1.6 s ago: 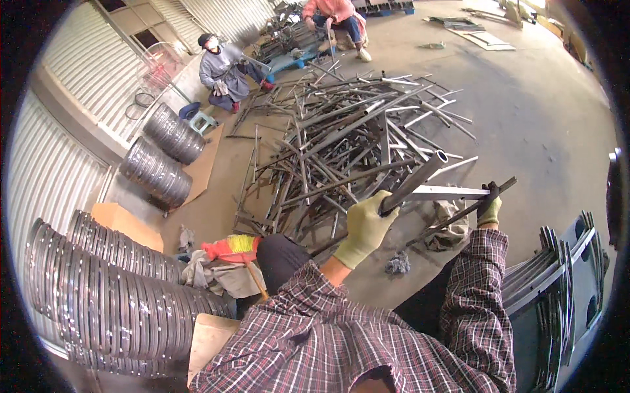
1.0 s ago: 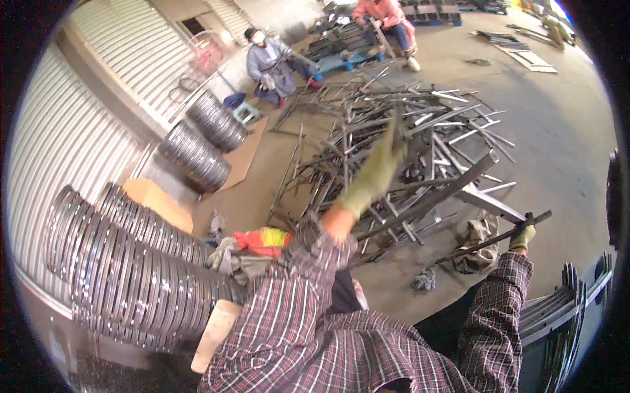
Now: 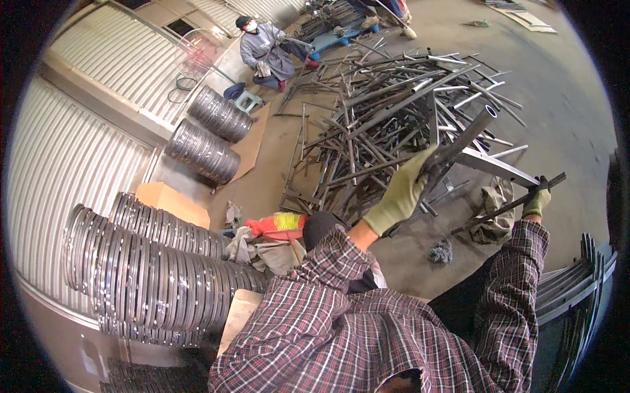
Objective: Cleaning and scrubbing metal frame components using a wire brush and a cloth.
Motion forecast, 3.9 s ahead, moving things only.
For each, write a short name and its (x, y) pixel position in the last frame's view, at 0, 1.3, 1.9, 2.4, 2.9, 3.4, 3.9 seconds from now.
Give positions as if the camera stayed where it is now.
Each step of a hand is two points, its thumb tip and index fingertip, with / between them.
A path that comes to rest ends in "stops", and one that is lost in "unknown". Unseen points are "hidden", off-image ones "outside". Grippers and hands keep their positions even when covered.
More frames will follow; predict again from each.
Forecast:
H-shaped metal tube frame: (490, 165) (431, 112) (415, 158) (429, 173) (421, 155) (408, 181) (425, 186)
blue cloth: hidden hidden hidden hidden (475, 297) (499, 275) (384, 198)
left hand: (430, 177)/(431, 143) (343, 160)/(360, 162) (308, 165)/(335, 155) (330, 173)/(337, 168) (308, 154)/(312, 171) (318, 162)/(333, 170) (353, 169)/(357, 163)
right hand: (542, 173)/(537, 172) (532, 92)/(523, 96) (506, 137)/(498, 143) (545, 187)/(546, 173) (464, 314)/(470, 313) (492, 287)/(504, 280) (387, 207)/(386, 185)

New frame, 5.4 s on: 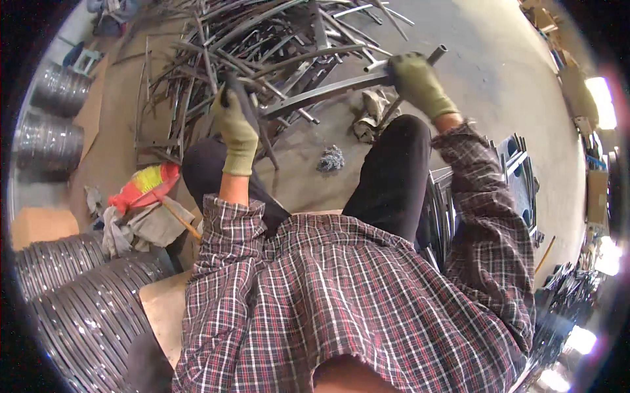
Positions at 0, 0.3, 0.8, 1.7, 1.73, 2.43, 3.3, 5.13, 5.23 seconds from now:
H-shaped metal tube frame: (330, 90) (336, 94) (370, 81) (357, 91) (346, 91) (348, 75) (332, 77) (280, 70) (256, 68)
blue cloth: (394, 71) (370, 97) (307, 100) (412, 81) (399, 78) (313, 95) (284, 110) (353, 14) (348, 21)
left hand: (234, 87)/(244, 85) (229, 87)/(246, 89) (220, 84)/(245, 85) (227, 92)/(247, 96) (223, 94)/(244, 96) (222, 86)/(247, 92) (232, 80)/(252, 95) (278, 82)/(269, 67) (261, 82)/(248, 70)
right hand: (392, 78)/(389, 71) (392, 86)/(382, 73) (328, 97)/(318, 88) (429, 80)/(408, 58) (424, 79)/(401, 58) (309, 86)/(295, 90) (259, 126)/(252, 124) (357, 18)/(342, 4) (363, 5)/outside

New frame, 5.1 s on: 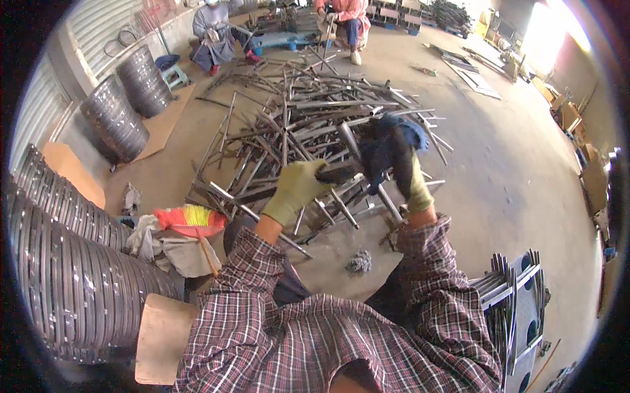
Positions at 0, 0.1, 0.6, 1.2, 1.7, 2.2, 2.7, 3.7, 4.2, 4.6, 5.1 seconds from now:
H-shaped metal tube frame: (333, 175) (316, 168) (302, 184) (311, 190) (319, 175) (290, 183) (310, 176) (289, 172) (266, 166) (266, 171) (255, 169)
blue cloth: (392, 140) (387, 145) (319, 154) (282, 175) (289, 165) (281, 152) (268, 141) (363, 89) (324, 179) (291, 161) (328, 194)
left hand: (329, 183)/(325, 170) (317, 180)/(310, 168) (315, 188)/(303, 177) (294, 174)/(293, 164) (299, 180)/(301, 161) (298, 181)/(293, 166) (312, 186)/(306, 174) (291, 184)/(284, 170) (268, 178)/(261, 166) (279, 179)/(273, 163) (256, 181)/(251, 168)
right hand: (393, 146)/(385, 133) (399, 134)/(393, 125) (313, 154)/(305, 142) (303, 185)/(306, 143) (305, 161)/(295, 145) (301, 155)/(298, 121) (288, 127)/(280, 109) (377, 102)/(376, 92) (332, 184)/(331, 163) (309, 167)/(302, 137) (337, 197)/(333, 177)

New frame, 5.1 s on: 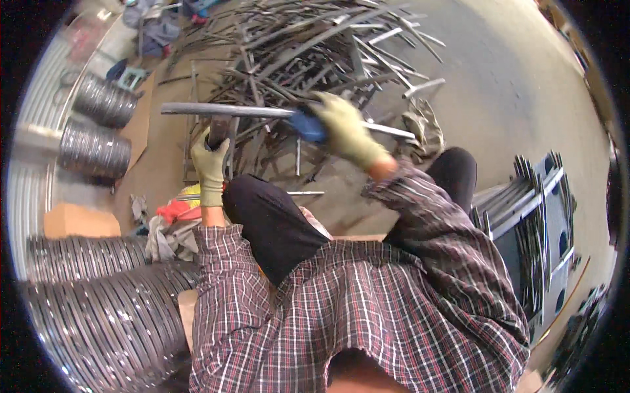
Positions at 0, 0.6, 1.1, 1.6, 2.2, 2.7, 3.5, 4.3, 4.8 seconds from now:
H-shaped metal tube frame: (220, 128) (227, 123) (209, 123) (198, 139) (239, 158) (233, 139) (209, 133) (187, 115) (153, 138)
blue cloth: (307, 126) (296, 119) (389, 124) (391, 133) (197, 121) (186, 118) (280, 133) (401, 101) (364, 110)
left hand: (226, 140)/(217, 128) (236, 132)/(228, 118) (217, 136)/(211, 128) (209, 148)/(201, 144) (249, 141)/(234, 128) (257, 131)/(242, 127) (215, 145)/(202, 133) (199, 128)/(193, 120) (87, 74)/(100, 76)
right hand: (321, 125)/(307, 104) (308, 121)/(293, 97) (392, 127)/(391, 113) (386, 136)/(381, 137) (207, 113)/(197, 106) (193, 106)/(180, 98) (298, 119)/(283, 98) (414, 92)/(414, 79) (358, 110)/(352, 111)

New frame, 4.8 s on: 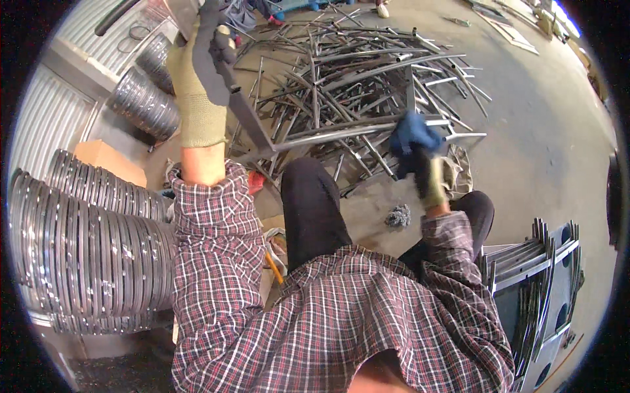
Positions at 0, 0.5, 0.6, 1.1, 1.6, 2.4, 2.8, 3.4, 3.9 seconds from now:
H-shaped metal tube frame: (234, 98) (255, 109) (250, 84) (302, 74) (212, 104) (148, 180) (185, 190) (196, 172) (198, 167)
blue cloth: (413, 140) (330, 146) (343, 147) (408, 119) (388, 130) (438, 104) (364, 127) (437, 95) (349, 168)
left hand: (197, 21)/(205, 29) (217, 36)/(230, 32) (232, 60)/(245, 51) (328, 125)/(336, 133) (253, 111)/(287, 126) (177, 184)/(204, 190) (215, 182)/(235, 186) (221, 174)/(242, 176) (226, 170)/(244, 177)
right hand: (408, 138)/(403, 138) (323, 159)/(319, 153) (327, 157)/(321, 152) (405, 120)/(403, 112) (391, 131)/(386, 119) (449, 110)/(431, 98) (360, 130)/(357, 130) (424, 97)/(430, 85) (361, 159)/(350, 150)

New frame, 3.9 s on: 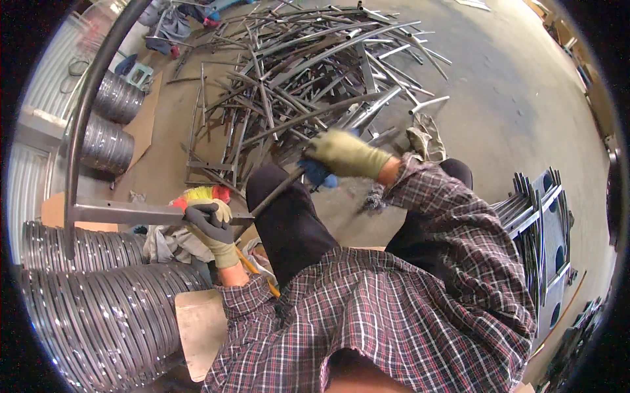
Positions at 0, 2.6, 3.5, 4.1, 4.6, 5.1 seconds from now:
H-shaped metal tube frame: (157, 214) (159, 204) (159, 186) (157, 192) (156, 192) (155, 198)
blue cloth: (319, 170) (411, 102) (420, 108) (415, 109) (418, 110) (423, 111)
left hand: (187, 209)/(209, 211) (186, 206)/(209, 206) (191, 197)/(214, 201) (191, 198)/(210, 201) stops
right hand: (330, 157)/(316, 150) (410, 102)/(410, 88) (419, 106)/(415, 109) (413, 107)/(410, 108) (420, 107)/(415, 110) (433, 103)/(419, 103)

